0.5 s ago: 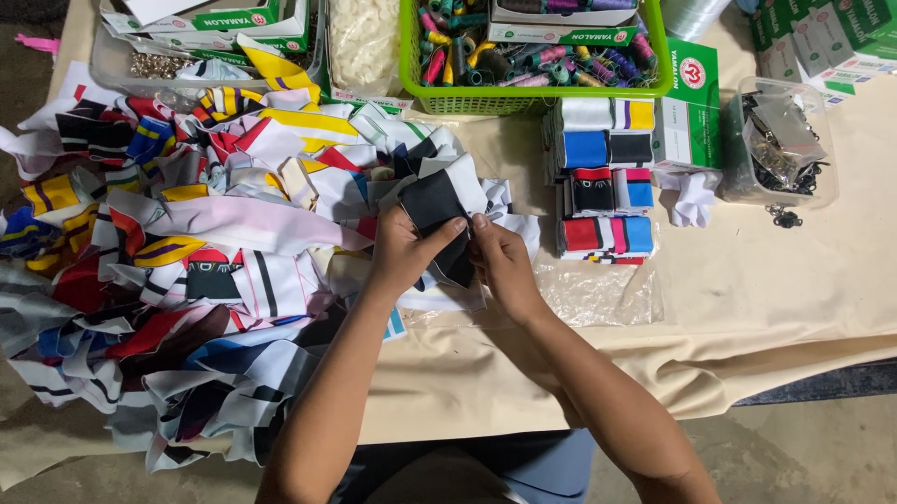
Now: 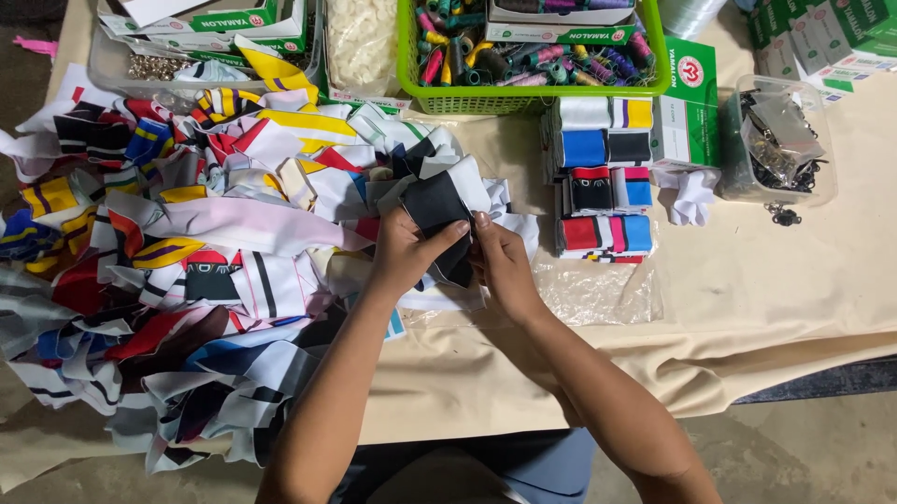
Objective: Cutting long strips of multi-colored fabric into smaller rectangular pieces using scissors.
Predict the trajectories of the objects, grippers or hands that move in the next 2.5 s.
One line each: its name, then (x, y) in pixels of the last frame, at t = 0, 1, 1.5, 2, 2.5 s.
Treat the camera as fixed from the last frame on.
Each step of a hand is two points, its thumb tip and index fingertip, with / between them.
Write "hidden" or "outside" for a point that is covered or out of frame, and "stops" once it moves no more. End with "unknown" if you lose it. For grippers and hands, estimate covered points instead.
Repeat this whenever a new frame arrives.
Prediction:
left hand: (471, 220)/(468, 210) (474, 229)/(471, 217) (476, 234)/(473, 221) stops

